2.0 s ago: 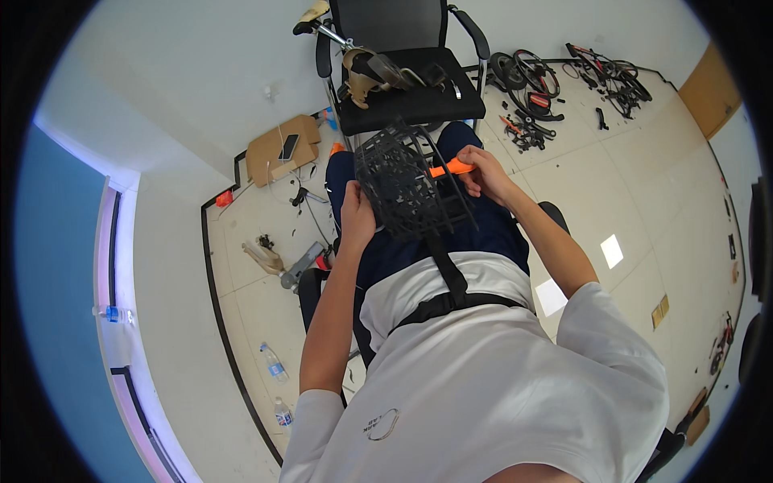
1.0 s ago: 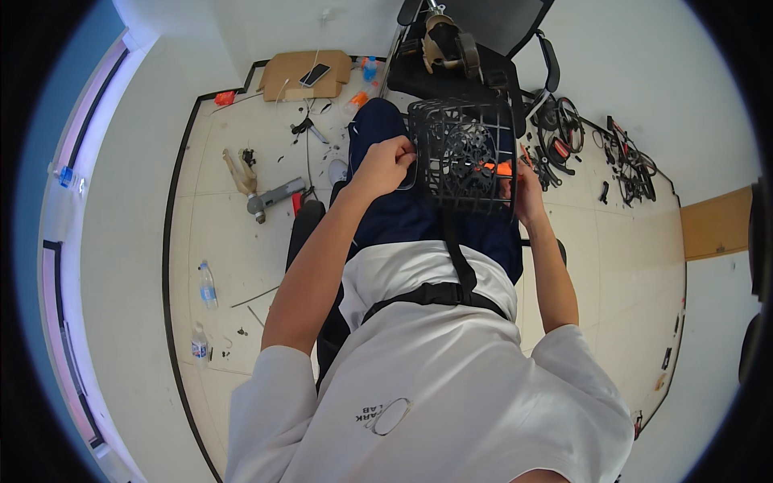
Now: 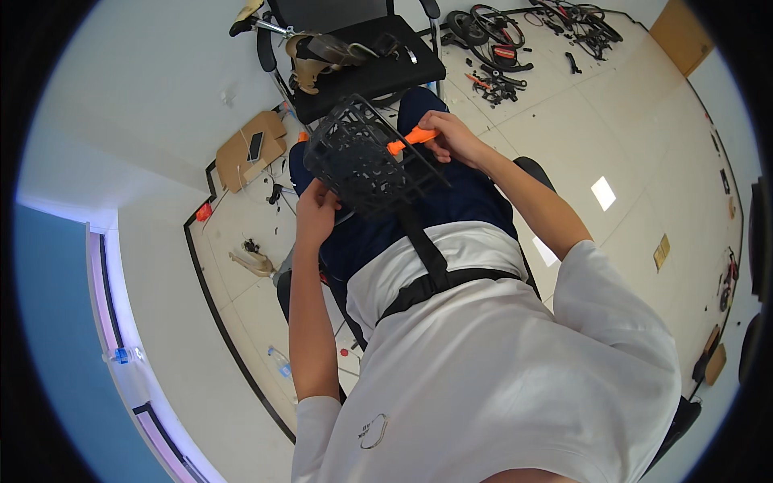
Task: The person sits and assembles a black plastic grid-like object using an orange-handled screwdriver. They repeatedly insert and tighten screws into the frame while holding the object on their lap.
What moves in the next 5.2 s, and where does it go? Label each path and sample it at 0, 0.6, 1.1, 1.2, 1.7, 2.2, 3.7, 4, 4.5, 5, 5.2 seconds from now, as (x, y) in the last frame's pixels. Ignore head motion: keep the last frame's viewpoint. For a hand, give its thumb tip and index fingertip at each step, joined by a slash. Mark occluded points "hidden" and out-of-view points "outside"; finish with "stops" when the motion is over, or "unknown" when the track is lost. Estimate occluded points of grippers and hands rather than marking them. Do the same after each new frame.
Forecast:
black plastic grid basket: (366, 158) (371, 158) (372, 159) (371, 158) (370, 157) (375, 155) (373, 171) stops
left hand: (333, 189)/(336, 183) (336, 192)/(340, 181) (337, 194)/(340, 180) (337, 193)/(341, 180) (338, 191)/(342, 184) (344, 188)/(346, 184) (337, 210)/(347, 202) (338, 209)/(347, 199) (343, 210)/(350, 202) (348, 207)/(351, 203) (348, 204)/(349, 197)

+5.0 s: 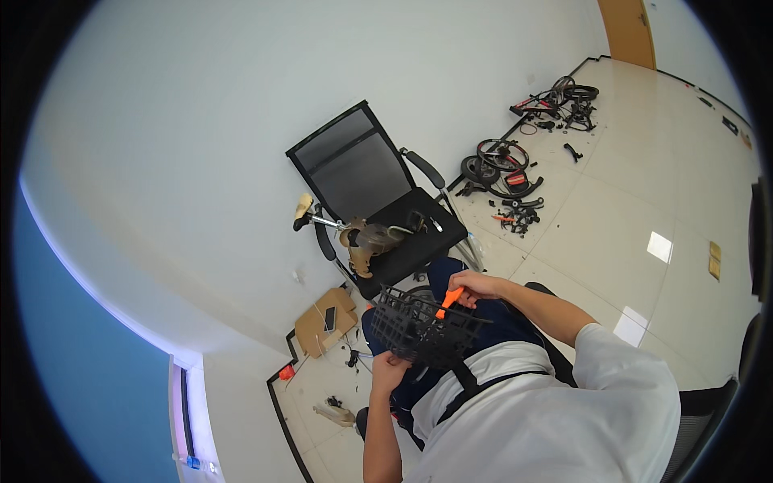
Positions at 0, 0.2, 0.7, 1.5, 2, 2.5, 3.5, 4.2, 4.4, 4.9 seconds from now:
black plastic grid basket: (424, 328) (421, 328) (422, 330) (416, 327) (429, 315) (430, 318) (414, 318) (403, 314) (414, 313) (415, 321)
orange-handled screwdriver: (446, 304) (444, 304) (443, 305) (440, 304) (458, 289) (450, 320) (447, 309) (434, 294) (435, 301) (447, 295)
left hand: (409, 359)/(411, 355) (408, 356)/(409, 351) (409, 359)/(409, 353) (403, 354)/(404, 352) (418, 350)/(421, 348) (425, 354)/(425, 354) (410, 347)/(408, 346) (407, 341)/(406, 334) (406, 343)/(404, 337) (405, 344)/(397, 339)
right hand: (451, 287)/(452, 293) (449, 288)/(451, 294) (446, 286)/(451, 293) (442, 287)/(451, 294) (457, 263)/(464, 280) (446, 299)/(454, 313) (451, 281)/(455, 295) (456, 289)/(445, 281) (454, 293)/(443, 290) (461, 281)/(453, 287)

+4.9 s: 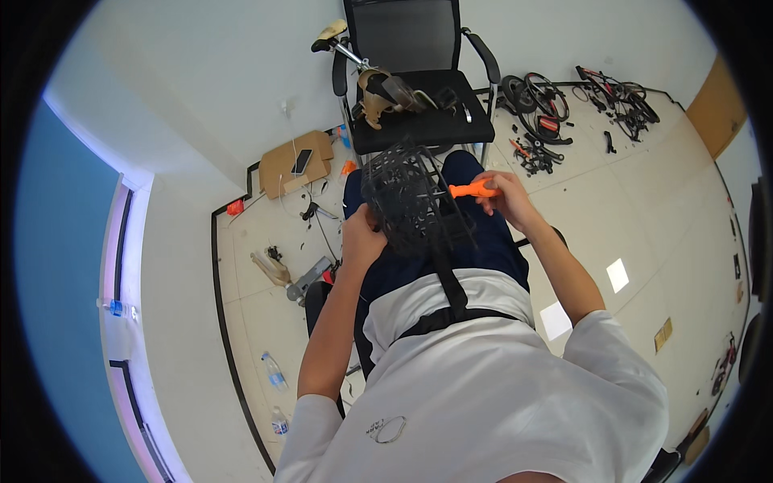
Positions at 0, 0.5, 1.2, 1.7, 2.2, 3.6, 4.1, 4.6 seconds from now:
black plastic grid basket: (413, 200) (427, 201) (425, 200) (424, 201) (426, 199) (420, 198) (417, 209) (416, 220)
orange-handled screwdriver: (465, 191) (460, 194) (458, 192) (457, 194) (459, 194) (450, 188) (460, 185) (462, 194)
right hand: (489, 185)/(475, 185) (484, 186)/(469, 186) (481, 185)/(468, 185) (481, 187)/(467, 187) (481, 184)/(469, 186) (464, 175)/(463, 184) (472, 186)/(466, 180) (477, 203)/(469, 189)

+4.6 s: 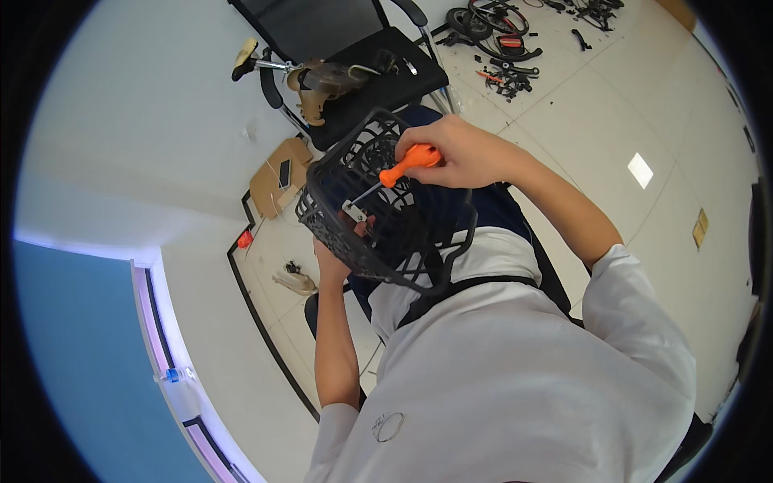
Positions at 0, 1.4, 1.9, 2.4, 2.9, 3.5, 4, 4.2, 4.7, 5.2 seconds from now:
black plastic grid basket: (384, 203) (401, 190) (401, 187) (402, 188) (401, 191) (382, 197) (364, 193) (374, 185) (396, 177) (393, 180)
orange-handled screwdriver: (400, 169) (425, 166) (421, 156) (426, 162) (421, 170) (395, 178) (387, 180) (398, 177) (416, 170) (406, 162)
left hand: (361, 225)/(355, 213) (359, 223)/(346, 192) (362, 217)/(345, 192) (363, 218)/(349, 191) (351, 214)/(353, 202) (337, 217)/(341, 213) (328, 210)/(335, 211) (346, 204)/(349, 201) (355, 190)/(357, 188) (351, 194)/(351, 191)
right hand: (418, 173)/(407, 160) (438, 169)/(437, 164) (443, 162)/(428, 144) (435, 162)/(423, 154) (429, 183)/(425, 168) (409, 178)/(403, 168) (396, 186)/(392, 174) (405, 182)/(404, 173) (420, 185)/(413, 164) (410, 165)/(399, 156)

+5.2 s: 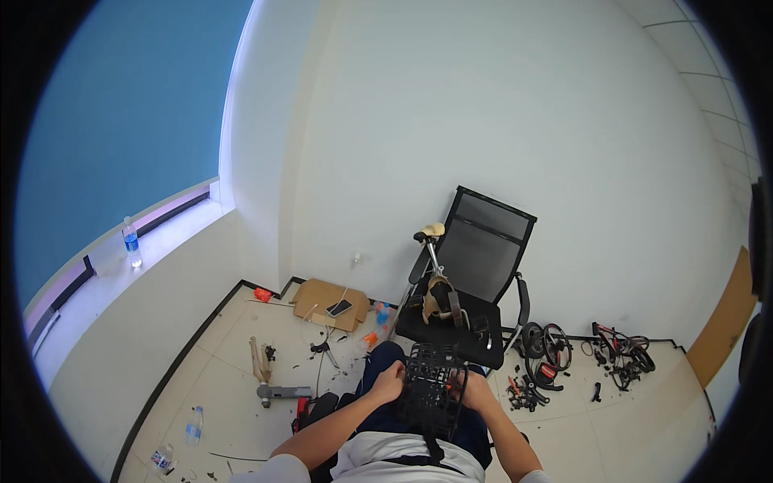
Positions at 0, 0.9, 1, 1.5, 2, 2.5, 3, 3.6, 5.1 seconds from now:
orange-handled screwdriver: (453, 386) (454, 380) (454, 381) (457, 387) (458, 391) (452, 389) (453, 392) (442, 393) (426, 390)
left hand: (404, 371)/(403, 370) (404, 373)/(403, 372) (404, 373)/(403, 372) (405, 375)/(404, 377) (403, 376)/(403, 385) (400, 368)/(402, 385) (399, 377)/(399, 382) (387, 376)/(393, 379) (400, 378)/(401, 383)
right hand: (453, 390)/(453, 380) (455, 390)/(459, 381) (455, 391)/(458, 380) (461, 395)/(459, 380) (462, 393)/(457, 379) (455, 395)/(451, 380) (446, 396)/(453, 389) (445, 394)/(446, 381) (412, 386)/(410, 384)

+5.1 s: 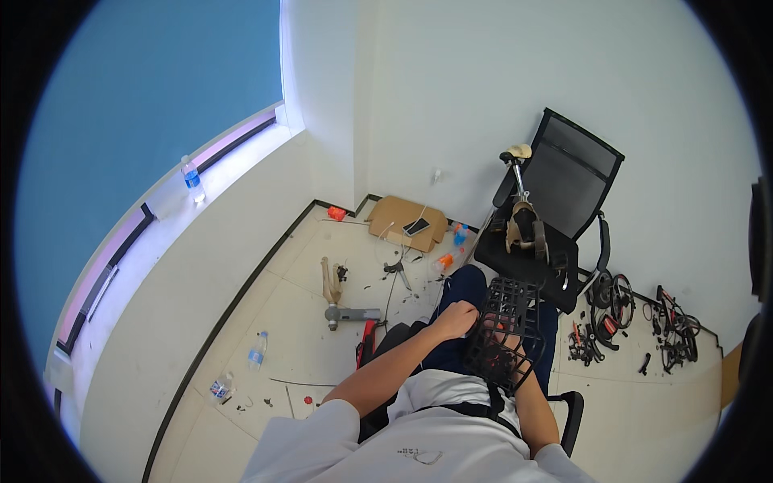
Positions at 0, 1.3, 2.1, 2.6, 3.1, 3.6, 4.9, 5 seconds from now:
right hand: (486, 321)/(484, 318) (488, 320)/(483, 316) (489, 325)/(484, 323) (484, 327)/(482, 322) (491, 338)/(488, 329) (490, 336)/(489, 327) (487, 315)/(484, 312) (486, 315)/(483, 312)

